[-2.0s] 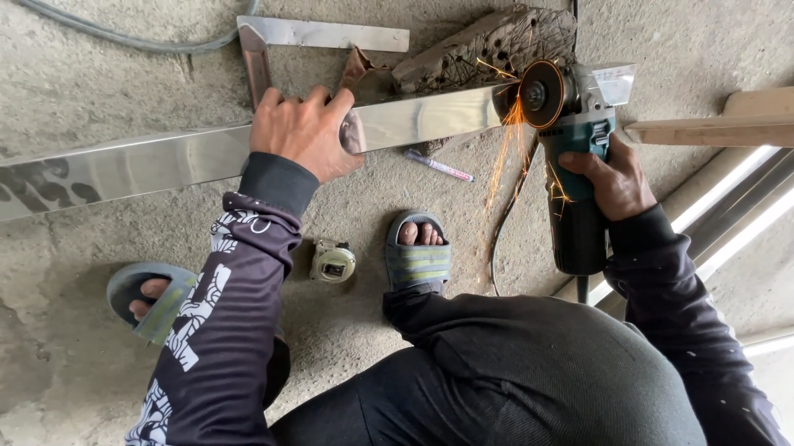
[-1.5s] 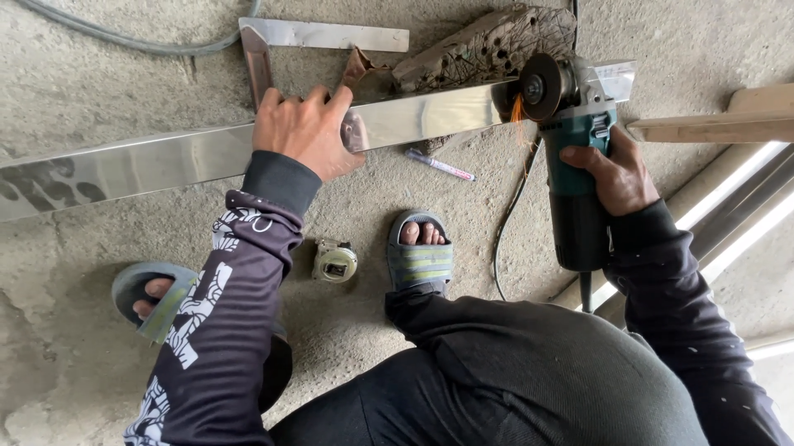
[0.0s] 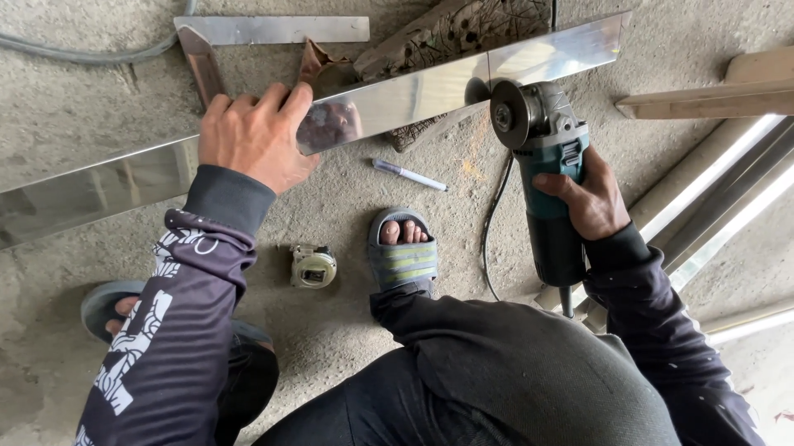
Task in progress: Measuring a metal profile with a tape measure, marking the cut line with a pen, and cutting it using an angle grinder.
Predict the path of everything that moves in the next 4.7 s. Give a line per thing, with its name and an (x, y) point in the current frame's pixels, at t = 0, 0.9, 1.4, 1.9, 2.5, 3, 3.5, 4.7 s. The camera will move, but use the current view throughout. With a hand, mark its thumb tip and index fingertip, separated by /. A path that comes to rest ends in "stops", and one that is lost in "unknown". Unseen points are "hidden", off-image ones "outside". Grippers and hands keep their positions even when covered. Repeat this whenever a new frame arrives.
teal angle grinder: (550, 183) (560, 162) (561, 153) (561, 144) (560, 132) (555, 176) (557, 165) (560, 138)
right hand: (525, 180)/(542, 160) (549, 155)/(550, 135) (551, 144)/(549, 123) (551, 136)/(550, 121) (550, 125)/(550, 105) (545, 170)/(541, 148) (545, 163)/(544, 142) (547, 134)/(549, 117)

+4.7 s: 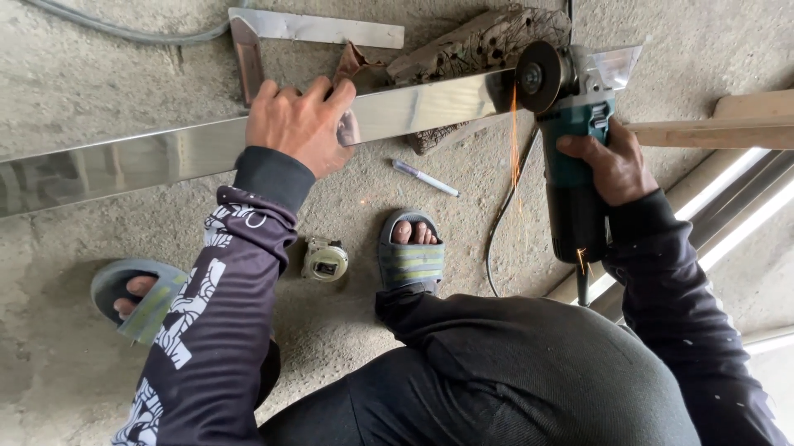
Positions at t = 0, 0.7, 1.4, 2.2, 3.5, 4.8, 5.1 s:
teal angle grinder: (574, 149) (572, 168) (571, 157) (576, 195) (563, 178) (569, 163) (571, 158)
shiny rectangular metal profile: (328, 126) (321, 125) (321, 123) (344, 114) (331, 126) stops
left hand: (348, 145)/(343, 86) (342, 130)/(343, 88) (346, 145)/(343, 86) (334, 131)/(325, 102) (327, 137)/(322, 92) (329, 124)/(322, 94) (326, 122)/(323, 93)
right hand: (564, 143)/(565, 129) (558, 160)/(565, 144) (560, 146)/(564, 135) (563, 199)/(578, 170) (540, 174)/(556, 157) (538, 157)/(558, 149) (540, 150)/(558, 142)

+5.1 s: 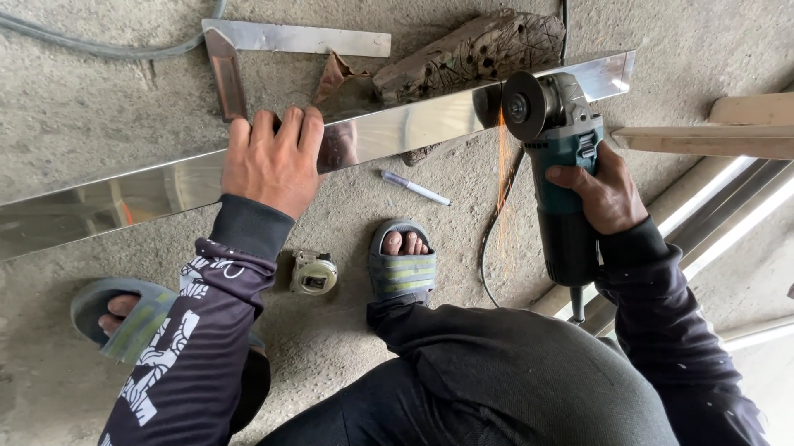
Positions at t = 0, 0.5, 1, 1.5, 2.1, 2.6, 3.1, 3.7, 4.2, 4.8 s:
teal angle grinder: (564, 176) (567, 166) (563, 154) (560, 198) (562, 162) (563, 189) (561, 186) (572, 158) (559, 187) (567, 165)
right hand: (533, 168)/(552, 158) (533, 158)/(552, 145) (540, 150)/(557, 136) (530, 193)/(548, 179) (535, 157)/(557, 148) (535, 177)/(553, 168) (529, 178)/(549, 168) (539, 148)/(562, 144) (526, 176)/(544, 168) (536, 158)/(560, 153)

